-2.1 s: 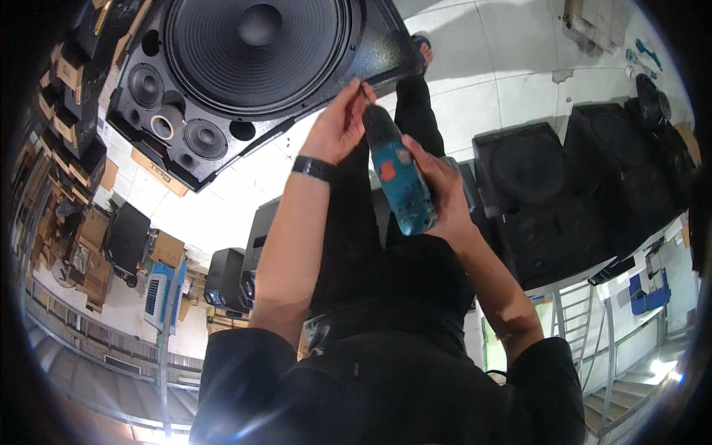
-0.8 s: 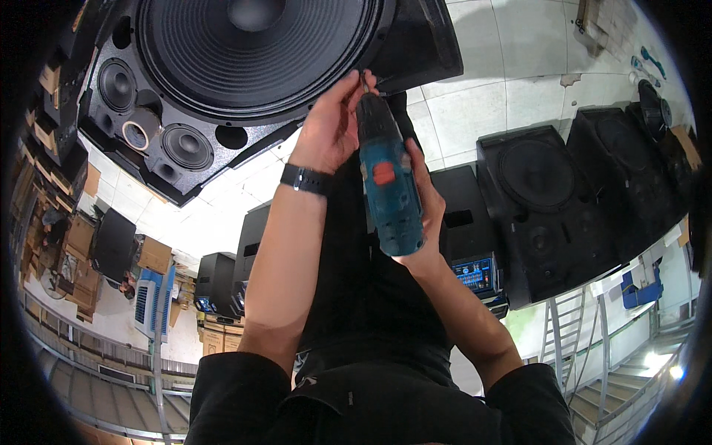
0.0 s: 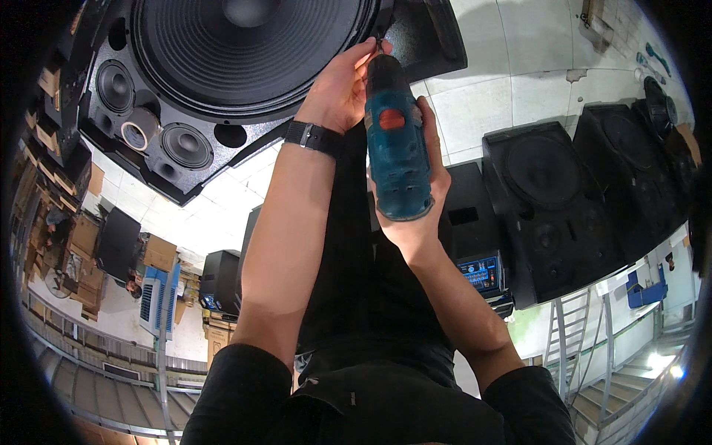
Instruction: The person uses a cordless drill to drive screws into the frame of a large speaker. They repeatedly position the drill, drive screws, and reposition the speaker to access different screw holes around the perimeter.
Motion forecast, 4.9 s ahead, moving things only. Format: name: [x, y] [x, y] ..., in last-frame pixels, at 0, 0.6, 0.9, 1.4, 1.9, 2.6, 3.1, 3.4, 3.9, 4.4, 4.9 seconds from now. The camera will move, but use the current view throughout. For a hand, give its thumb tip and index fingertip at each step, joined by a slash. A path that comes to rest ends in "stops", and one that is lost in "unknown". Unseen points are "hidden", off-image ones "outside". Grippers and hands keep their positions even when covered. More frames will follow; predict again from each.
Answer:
teal cordless drill: [396, 139] [404, 122] [402, 119] [400, 109] [398, 105] [404, 108] [399, 99] [408, 103] [407, 97] [414, 101] [398, 102]
left hand: [368, 42]/[385, 48] [370, 37]/[385, 44] [370, 35]/[386, 45] [373, 35]/[392, 46] [365, 30]/[383, 41] [431, 106]/[434, 87] [431, 113]/[431, 93] [439, 119]/[437, 96] [433, 112]/[431, 91] [439, 111]/[439, 90] [445, 131]/[431, 121]
right hand: [366, 166]/[421, 100] [373, 147]/[427, 84] [367, 146]/[426, 80] [364, 141]/[417, 74] [367, 132]/[419, 62] [339, 136]/[415, 75] [339, 119]/[413, 67] [345, 117]/[415, 66] [349, 113]/[413, 64] [356, 115]/[415, 68] [355, 112]/[394, 65]

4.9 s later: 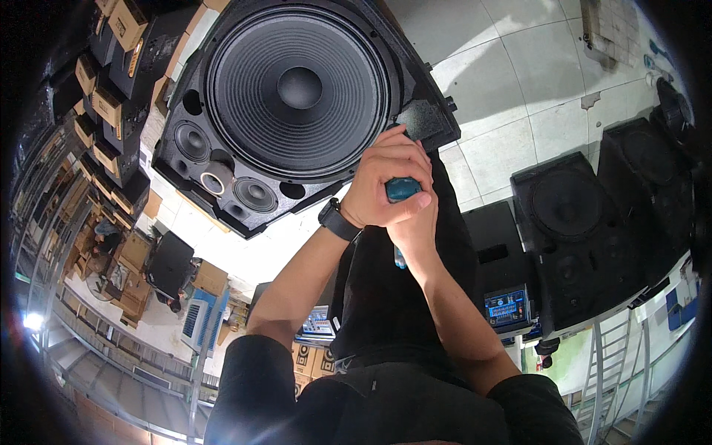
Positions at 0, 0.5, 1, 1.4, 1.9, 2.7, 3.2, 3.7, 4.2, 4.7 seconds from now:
teal cordless drill: [402, 180] [412, 186] [416, 191] [413, 188] [410, 184] [405, 181] [407, 185] [405, 181] [448, 200] [439, 269]
left hand: [425, 201]/[420, 193] [432, 210]/[426, 197] [432, 213]/[427, 200] [430, 209]/[426, 196] [429, 206]/[428, 192] [423, 200]/[424, 186] [425, 203]/[424, 190] [422, 199]/[420, 188] [248, 171]/[250, 166] [236, 162]/[234, 157]
right hand: [378, 185]/[402, 150] [384, 197]/[407, 163] [385, 202]/[412, 164] [388, 199]/[413, 164] [386, 194]/[410, 157] [385, 185]/[403, 152] [385, 188]/[406, 150] [386, 184]/[406, 151] [446, 227]/[454, 175] [440, 289]/[447, 257]

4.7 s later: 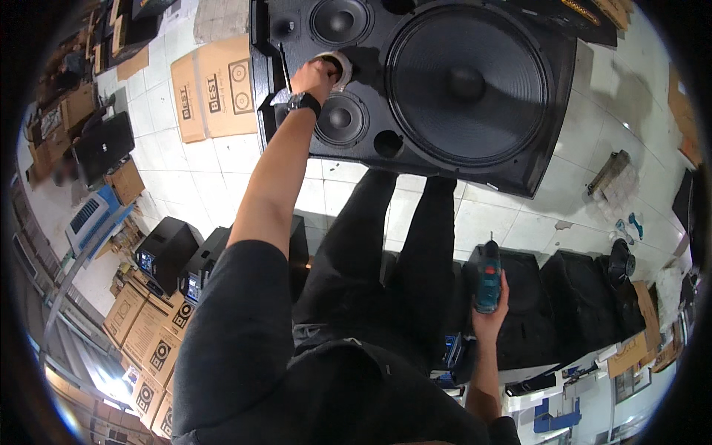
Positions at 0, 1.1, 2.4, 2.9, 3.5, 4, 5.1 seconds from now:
teal cordless drill: [488, 278] [459, 258] [474, 283] [455, 289] [455, 247] [452, 229] [455, 230]
small black screw: hidden hidden [454, 193] [433, 211] [448, 179] [448, 171] [453, 174]
left hand: [334, 76]/[333, 70] [320, 53]/[327, 66] [461, 180]/[454, 184] [446, 206]/[431, 206] [445, 167]/[445, 177] [445, 167]/[454, 172] [449, 171]/[453, 175]
right hand: [477, 296]/[504, 270] [437, 274]/[467, 248] [454, 293]/[490, 261] [449, 310]/[466, 266] [438, 261]/[469, 229] [446, 236]/[466, 212] [435, 238]/[472, 213]

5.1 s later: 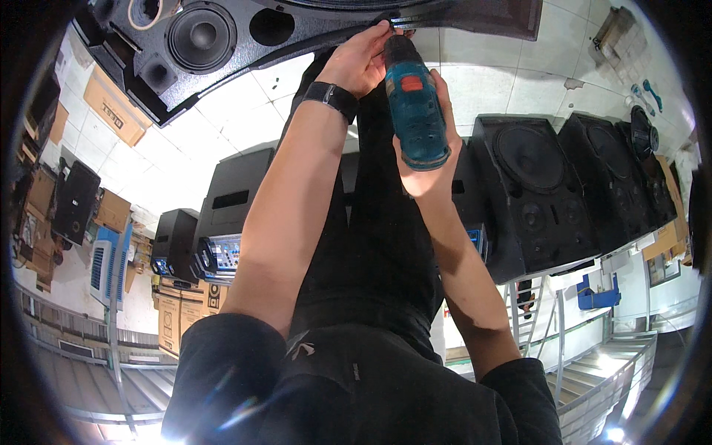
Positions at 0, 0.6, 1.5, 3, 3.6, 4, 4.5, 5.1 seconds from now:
teal cordless drill: [416, 106] [418, 92] [411, 84] [403, 57] [401, 72] [403, 52] [408, 90] [404, 87]
small black screw: [393, 27] [395, 21] [393, 21] [399, 10] [399, 10] [399, 10] [399, 10] hidden
left hand: [384, 24]/[395, 29] [390, 24]/[398, 29] [384, 22]/[398, 29] [455, 96]/[455, 85] [430, 101]/[434, 80] [458, 101]/[463, 81] [437, 112]/[432, 110] [430, 106]/[432, 101]
right hand: [386, 128]/[436, 72] [393, 120]/[433, 63] [375, 107]/[431, 55] [361, 116]/[404, 72] [353, 114]/[396, 72] [358, 109]/[400, 69] [367, 93]/[403, 57] [372, 89]/[402, 51]

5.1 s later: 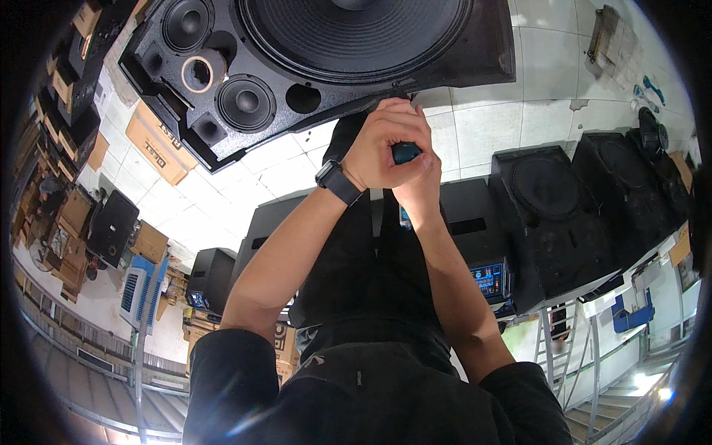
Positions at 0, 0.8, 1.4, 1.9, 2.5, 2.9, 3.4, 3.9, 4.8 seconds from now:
left hand: [422, 161]/[423, 157] [419, 165]/[418, 162] [418, 161]/[419, 159] [422, 163]/[420, 158] [421, 166]/[422, 160] [423, 165]/[423, 159] [423, 158]/[423, 155] [419, 147]/[420, 148] [422, 140]/[422, 144]
right hand: [383, 149]/[402, 117] [383, 151]/[397, 123] [385, 147]/[396, 121] [385, 148]/[400, 118] [387, 150]/[401, 120] [387, 150]/[401, 120] [387, 146]/[404, 115] [396, 148]/[415, 100] [399, 144]/[413, 96]

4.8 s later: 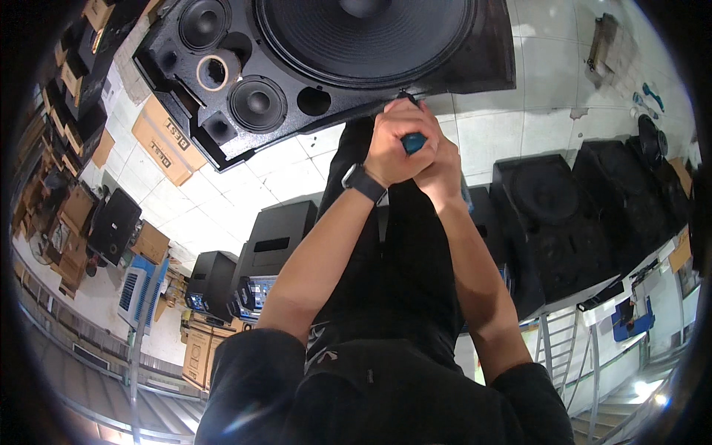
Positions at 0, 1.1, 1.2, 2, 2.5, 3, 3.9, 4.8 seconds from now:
teal cordless drill: [413, 139] [408, 145] [409, 145] [409, 141] [413, 136] [430, 162] [401, 214] [364, 211]
left hand: [428, 142]/[428, 146] [425, 143]/[427, 145] [427, 143]/[428, 145] [426, 139]/[427, 138] [427, 137]/[429, 136] [232, 82]/[231, 78] [213, 73]/[211, 70] [296, 132]/[310, 132]
right hand: [405, 147]/[420, 101] [418, 152]/[417, 102] [418, 153]/[417, 101] [421, 154]/[417, 99] [422, 156]/[418, 100] [428, 172]/[433, 126] [401, 242]/[410, 188] [359, 220]/[362, 176]

